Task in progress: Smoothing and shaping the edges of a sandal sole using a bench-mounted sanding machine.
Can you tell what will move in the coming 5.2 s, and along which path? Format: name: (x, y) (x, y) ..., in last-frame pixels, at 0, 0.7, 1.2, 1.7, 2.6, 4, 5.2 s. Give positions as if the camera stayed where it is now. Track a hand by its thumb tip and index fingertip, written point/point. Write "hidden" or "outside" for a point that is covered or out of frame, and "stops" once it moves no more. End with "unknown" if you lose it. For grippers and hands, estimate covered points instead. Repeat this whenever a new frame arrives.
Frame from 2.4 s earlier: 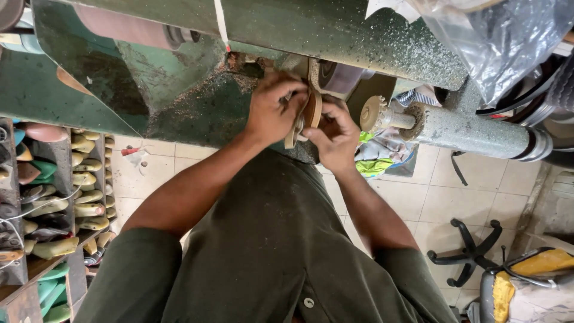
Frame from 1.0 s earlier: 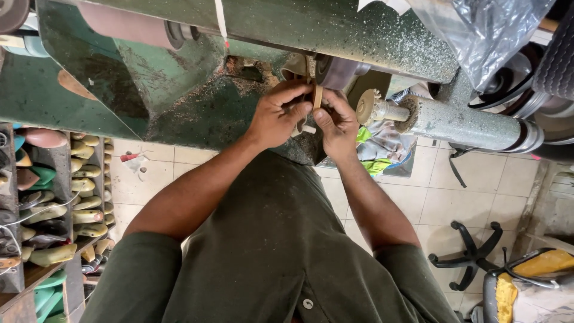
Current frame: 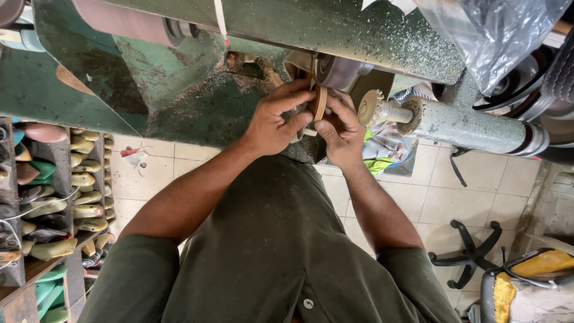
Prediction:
beige strap sandal with tan sole: (312, 106) (319, 114) (311, 114) (312, 120) (306, 130) (308, 129) (306, 140)
left hand: (313, 117)/(315, 92) (318, 123)/(319, 92) (314, 108)/(316, 87) (319, 114)/(317, 93) (311, 111)/(313, 98) (311, 138)/(319, 104) (309, 134)/(318, 99)
right hand: (319, 121)/(327, 95) (326, 130)/(333, 99) (319, 112)/(323, 92) (319, 117)/(325, 95) (299, 132)/(316, 102) (314, 125)/(327, 102) (316, 131)/(329, 104)

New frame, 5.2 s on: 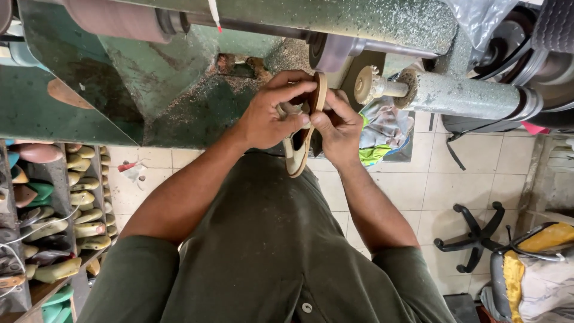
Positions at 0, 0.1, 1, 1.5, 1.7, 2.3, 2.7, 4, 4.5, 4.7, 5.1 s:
beige strap sandal with tan sole: (305, 126) (302, 129) (301, 127) (302, 114) (299, 103) (288, 117) (298, 108) (296, 90) (295, 97) (295, 94) (293, 90)
left hand: (307, 118)/(313, 82) (305, 114)/(310, 80) (303, 78)/(306, 64) (301, 62)/(308, 61) (295, 53)/(301, 58) (295, 118)/(284, 93) (303, 95)/(295, 81) (300, 76)/(298, 63) (302, 84)/(301, 80) (302, 81)/(299, 72) (299, 71)/(298, 64)
right hand: (314, 115)/(324, 87) (322, 109)/(321, 86) (313, 81)/(306, 73) (309, 73)/(304, 68) (307, 73)/(301, 75) (290, 164)/(296, 131) (298, 157)/(304, 113) (296, 132)/(306, 90) (292, 144)/(303, 101) (294, 138)/(302, 96) (298, 126)/(299, 87)

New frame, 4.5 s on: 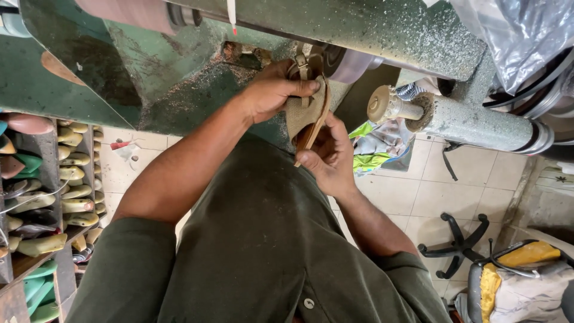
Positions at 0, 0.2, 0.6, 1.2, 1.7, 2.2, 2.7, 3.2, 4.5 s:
beige strap sandal with tan sole: (308, 103) (308, 100) (306, 95) (304, 89) (306, 95) (306, 88) (301, 100) (308, 104) (305, 95)
left hand: (316, 90)/(315, 85) (316, 86)/(313, 76) (314, 76)/(313, 67) (311, 66)/(305, 72) (314, 78)/(309, 70) (310, 63)/(301, 63) (305, 86)/(303, 79) (322, 84)/(306, 76) (315, 73)/(307, 68)
right hand: (301, 154)/(316, 110) (303, 148)/(316, 104) (309, 136)/(314, 94) (314, 119)/(310, 86) (312, 136)/(316, 96) (319, 112)/(310, 89) (303, 158)/(312, 103) (300, 163)/(321, 107) (311, 143)/(315, 97)

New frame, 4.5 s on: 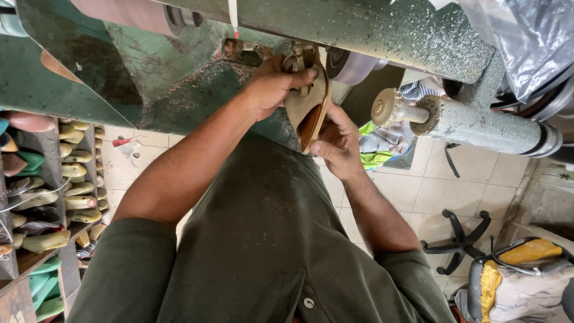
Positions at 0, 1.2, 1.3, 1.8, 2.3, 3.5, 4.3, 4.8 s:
beige strap sandal with tan sole: (307, 97) (307, 97) (303, 90) (315, 95) (314, 91) (313, 90) (301, 110) (318, 103)
left hand: (316, 75)/(308, 69) (290, 95)/(279, 75) (311, 117)/(322, 103) (314, 131)/(326, 119) (316, 117)/(325, 103) (318, 94)/(319, 75) (316, 107)/(315, 77) (317, 127)/(333, 100)
right hand: (313, 146)/(316, 100) (323, 111)/(326, 94) (323, 113)/(325, 97) (329, 141)/(337, 103) (326, 123)/(335, 90) (323, 98)/(321, 74) (331, 90)/(320, 75) (330, 123)/(338, 91)

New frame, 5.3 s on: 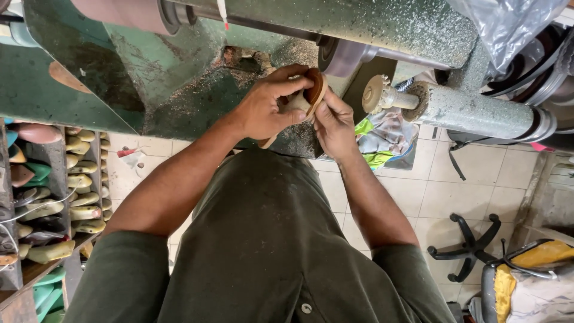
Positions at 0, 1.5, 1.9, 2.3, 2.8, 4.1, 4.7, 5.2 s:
beige strap sandal with tan sole: (300, 103) (301, 120) (306, 148) (306, 121) (304, 126) (317, 94) (271, 118) (275, 166)
left hand: (301, 112)/(311, 79) (316, 64)/(309, 69) (317, 89)/(317, 88) (316, 64)/(312, 69) (316, 69)/(308, 72) (302, 41)/(313, 54) (268, 89)/(254, 78) (270, 145)/(270, 135)
right hand: (320, 102)/(318, 77) (317, 76)/(296, 79) (322, 94)/(304, 96) (319, 80)/(302, 88) (313, 86)/(298, 97) (306, 68)/(297, 77) (298, 100)/(264, 114) (272, 200)/(276, 183)

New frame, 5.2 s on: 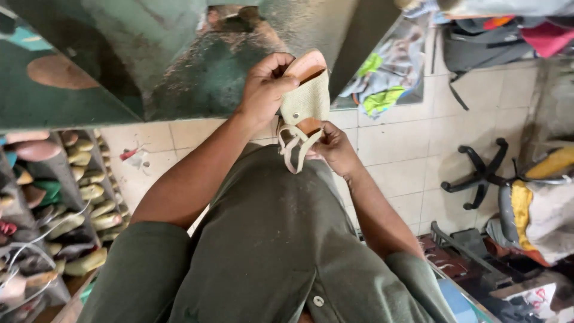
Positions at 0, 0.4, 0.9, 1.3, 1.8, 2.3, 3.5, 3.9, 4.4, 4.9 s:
beige strap sandal with tan sole: (305, 106) (404, 88) (544, 54) (558, 44) (545, 38) (543, 41) (536, 76) (548, 68) (554, 51) (549, 46)
left hand: (298, 81)/(296, 70) (404, 61)/(394, 33) (528, 26)/(512, 24) (526, 13)/(511, 18) (524, 5)/(515, 5) (523, 66)/(527, 41) (558, 61)/(546, 51) (538, 36)/(532, 30) (541, 17)/(540, 20) (543, 26)/(542, 21)
right hand: (306, 145)/(306, 128) (406, 133)/(411, 120) (568, 92)/outside outside (567, 52)/outside (554, 44)/(558, 51) (513, 111)/(532, 71) (550, 103)/(564, 71) (568, 80)/outside (567, 69)/outside

